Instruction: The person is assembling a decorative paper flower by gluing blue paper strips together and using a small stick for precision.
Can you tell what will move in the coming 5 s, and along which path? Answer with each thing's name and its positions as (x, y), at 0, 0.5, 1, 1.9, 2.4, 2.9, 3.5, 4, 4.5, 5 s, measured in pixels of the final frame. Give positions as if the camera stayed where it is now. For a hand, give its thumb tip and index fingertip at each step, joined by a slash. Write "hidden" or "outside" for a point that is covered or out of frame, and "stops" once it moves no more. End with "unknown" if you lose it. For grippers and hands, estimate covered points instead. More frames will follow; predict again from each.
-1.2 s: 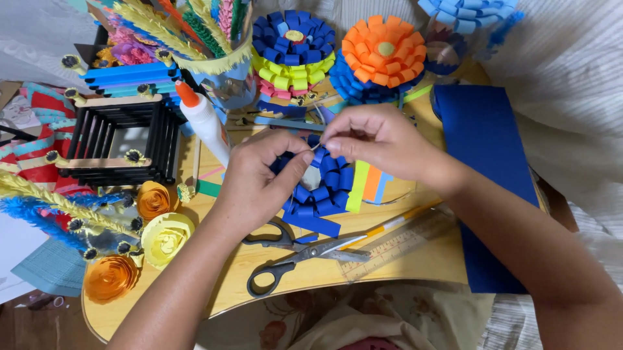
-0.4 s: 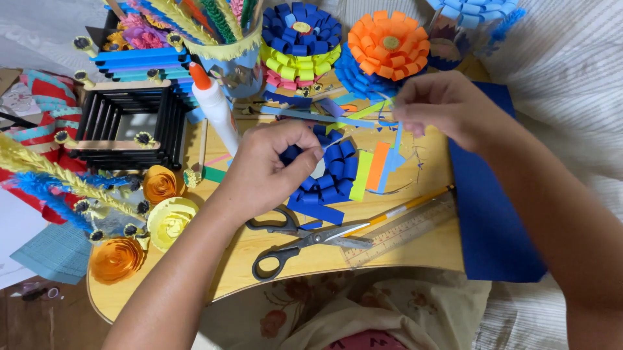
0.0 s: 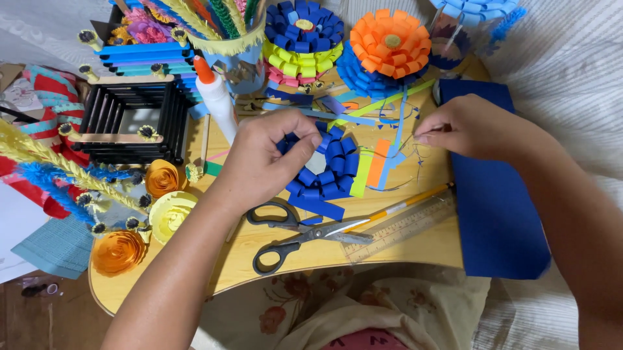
small orange paper flower center: hidden hidden hidden (312, 124) (309, 117) (311, 117) (317, 127) (318, 120) (316, 122) (316, 149)
tiny yellow-green paper scrap: hidden hidden hidden hidden (330, 122) (317, 127) (325, 122) (332, 118) (345, 118) hidden
left hand: (316, 137)/(314, 146) (282, 107)/(285, 114) (272, 102)/(275, 107) (311, 142)/(318, 110) (310, 120)/(310, 112) (313, 120)/(313, 118) (316, 125)/(314, 122) (319, 127)/(314, 115) (316, 133)/(313, 113) (312, 165)/(307, 147)
right hand: (423, 141)/(418, 141) (353, 114)/(349, 116) (275, 121)/(291, 120) (313, 130)/(313, 116) (337, 118)/(337, 110) (316, 127)/(315, 115) (328, 122)/(325, 129) (334, 124)/(335, 125) (354, 133)/(355, 133) (396, 141)/(407, 143)

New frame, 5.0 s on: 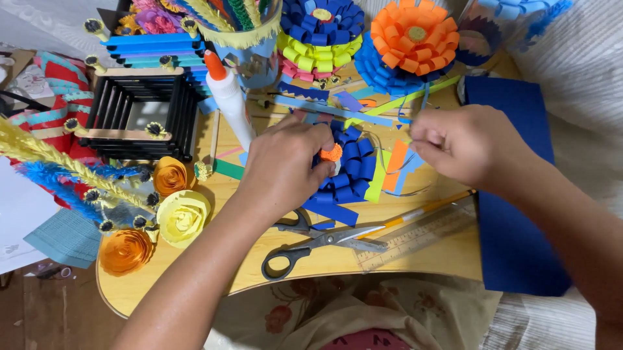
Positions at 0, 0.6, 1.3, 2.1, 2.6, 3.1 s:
small orange paper flower center: (332, 153) (335, 159) (335, 159) (335, 164) (327, 165) (328, 167)
left hand: (327, 169)/(323, 150) (330, 169)/(324, 160) (329, 166)/(323, 159) (307, 154)/(315, 160) (307, 151)/(311, 162) (310, 161)/(317, 172)
right hand: (417, 145)/(430, 148) (412, 135)/(397, 132) (399, 134)/(385, 120) (366, 149)/(349, 159) (359, 159)/(336, 161) (356, 159)/(336, 163)

